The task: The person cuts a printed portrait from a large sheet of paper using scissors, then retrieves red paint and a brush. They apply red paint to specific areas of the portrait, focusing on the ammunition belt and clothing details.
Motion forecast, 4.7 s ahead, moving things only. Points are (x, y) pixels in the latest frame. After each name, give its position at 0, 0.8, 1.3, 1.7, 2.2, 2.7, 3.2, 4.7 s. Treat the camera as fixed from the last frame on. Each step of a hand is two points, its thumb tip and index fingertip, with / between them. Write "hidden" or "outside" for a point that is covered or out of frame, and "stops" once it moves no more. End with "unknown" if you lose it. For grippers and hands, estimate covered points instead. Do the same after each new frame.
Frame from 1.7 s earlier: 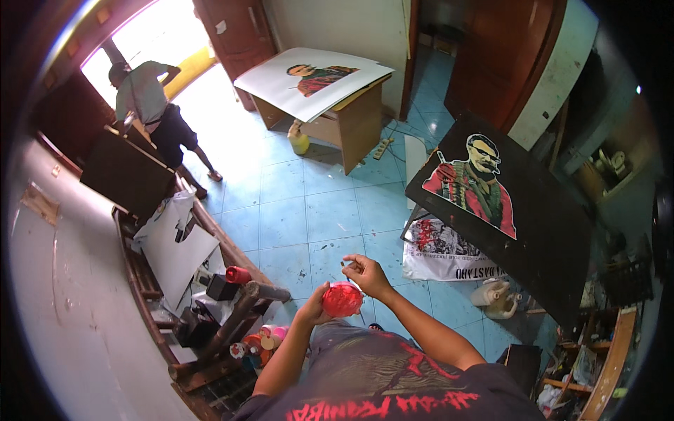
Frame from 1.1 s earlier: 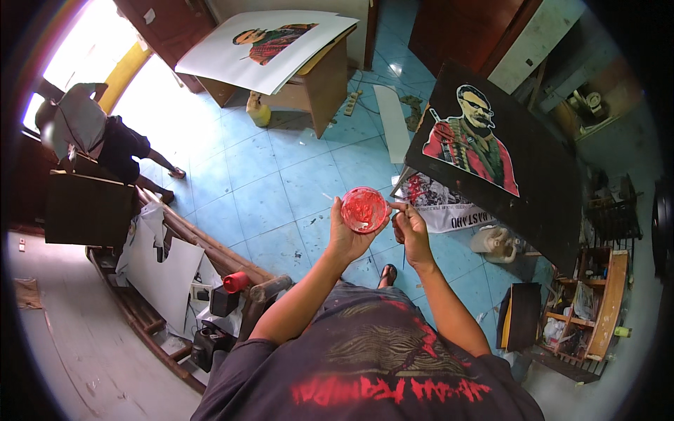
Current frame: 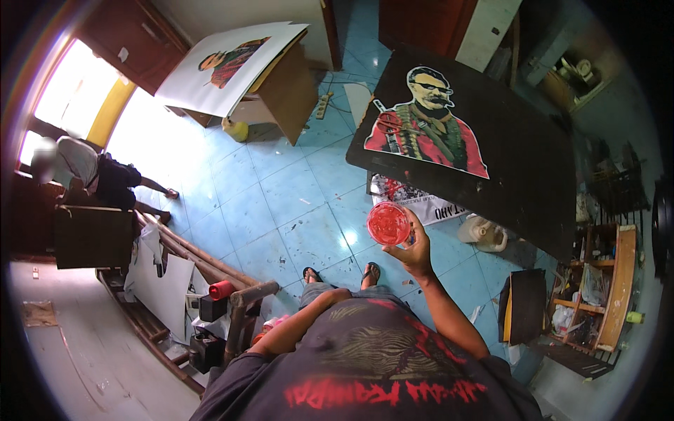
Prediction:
clear cup of red paint: (389, 224) (378, 251) (270, 239) (228, 183) (216, 132) (218, 97) (228, 53) (222, 59)
thin blue paintbrush: hidden hidden hidden hidden (277, 115) (282, 76) (250, 20) (227, 39)
left hand: (353, 297)/(347, 298) (356, 293)/(351, 294) (243, 235)/(272, 221) (205, 178)/(233, 167) (198, 135)/(220, 121) (202, 104)/(219, 90) (213, 59)/(228, 47) (208, 67)/(219, 54)
right hand: (381, 251)/(401, 207) (376, 275)/(388, 235) (285, 258)/(268, 211) (245, 168)/(248, 150) (276, 110)/(278, 105) (281, 74)/(275, 73) (245, 27)/(245, 28) (222, 45)/(222, 44)

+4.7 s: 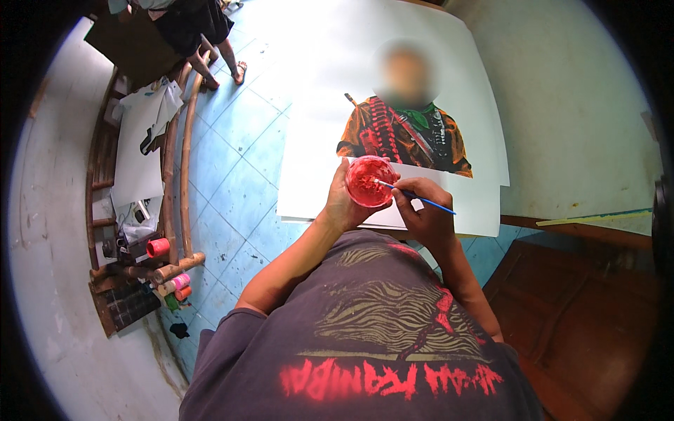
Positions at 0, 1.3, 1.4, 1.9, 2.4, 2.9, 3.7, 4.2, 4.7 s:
clear cup of red paint: (371, 181) (335, 236) (335, 237) (336, 232) (338, 230) (337, 233) stops
thin blue paintbrush: (415, 196) (423, 121) (422, 121) (419, 118) (426, 123) stops
left hand: (344, 155)/(387, 158) (305, 231)/(332, 213) (305, 231)/(332, 213) (306, 228)/(333, 209) (309, 224)/(335, 207) (307, 227)/(334, 209) stops
right hand: (395, 192)/(398, 188) (414, 120)/(416, 121) (413, 120)/(415, 120) (409, 118)/(411, 118) (415, 122)/(417, 123) (416, 125)/(417, 126) stops

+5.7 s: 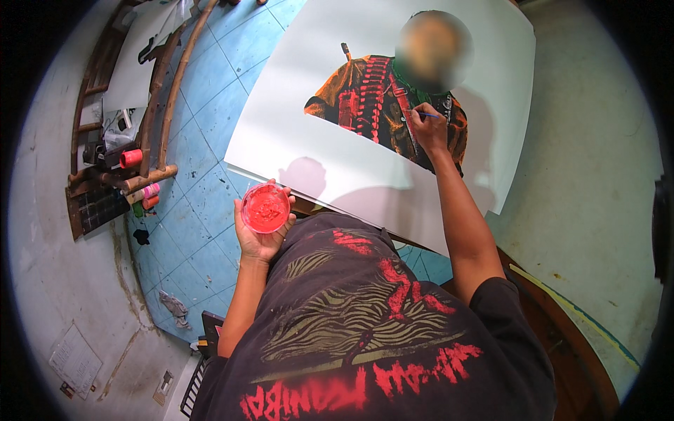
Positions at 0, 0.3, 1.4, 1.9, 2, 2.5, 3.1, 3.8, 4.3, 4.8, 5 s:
clear cup of red paint: hidden hidden (266, 211) (266, 212) (265, 212) (268, 210) (270, 203) (260, 180) (285, 193) (260, 176) (252, 175)
thin blue paintbrush: (425, 114) (423, 111) (431, 116) (431, 111) (430, 110) (443, 124) (450, 157) (448, 154) (465, 157) (447, 169) (443, 177)
right hand: (412, 109)/(415, 112) (411, 108)/(414, 109) (418, 115)/(419, 116) (421, 107)/(422, 109) (420, 107)/(421, 108) (435, 120)/(438, 120) (448, 150)/(447, 149) (446, 147)/(446, 146) (463, 150)/(464, 150) (450, 168)/(452, 170) (446, 173)/(449, 175)

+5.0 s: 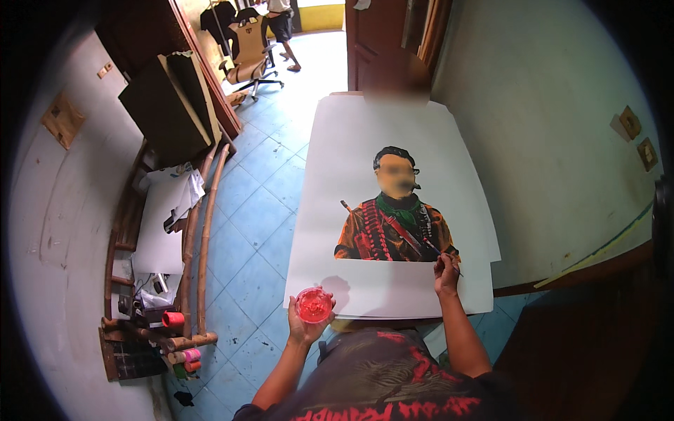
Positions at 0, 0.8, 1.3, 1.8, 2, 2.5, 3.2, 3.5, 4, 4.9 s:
clear cup of red paint: (314, 305) (311, 303) (310, 314) (311, 307) (315, 307) (323, 304) (349, 318) (348, 327) stops
thin blue paintbrush: (443, 258) (441, 249) (434, 256) (439, 252) (443, 256) (450, 257) (446, 236) (431, 240) (418, 240) (416, 240)
left hand: (291, 294)/(319, 287) (288, 294)/(315, 285) (287, 305)/(313, 296) (288, 299)/(315, 290) (292, 298)/(319, 290) (299, 295)/(327, 287) (324, 313)/(349, 298) (323, 321)/(347, 306) stops
right hand: (444, 254)/(446, 254) (442, 247)/(444, 247) (433, 251)/(435, 251) (439, 248)/(441, 248) (444, 253)/(446, 253) (450, 253)/(452, 253) (443, 235)/(443, 236) (426, 239)/(427, 238) (415, 239)/(415, 236) (411, 240)/(411, 237)

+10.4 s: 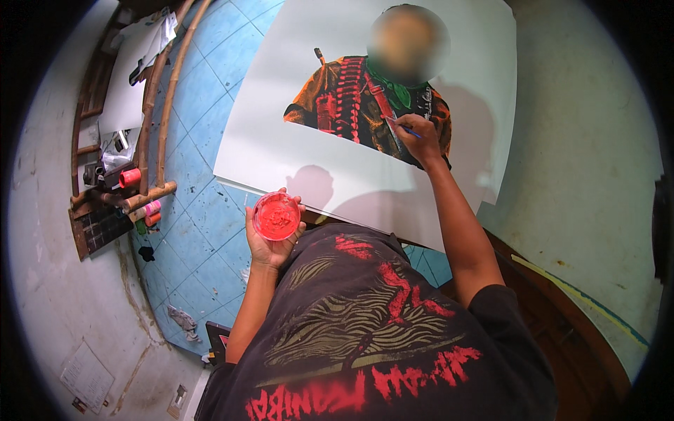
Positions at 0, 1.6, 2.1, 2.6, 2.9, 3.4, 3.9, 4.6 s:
thin blue paintbrush: (405, 128) (408, 139) (412, 146) (411, 134) (410, 132) (413, 127) (428, 135) (412, 122)
right hand: (399, 127)/(398, 124) (404, 137)/(404, 136) (410, 146)/(410, 145) (407, 131)/(407, 128) (406, 131)/(406, 128) (406, 124)/(407, 123) (419, 133)/(419, 131) (408, 119)/(407, 118)

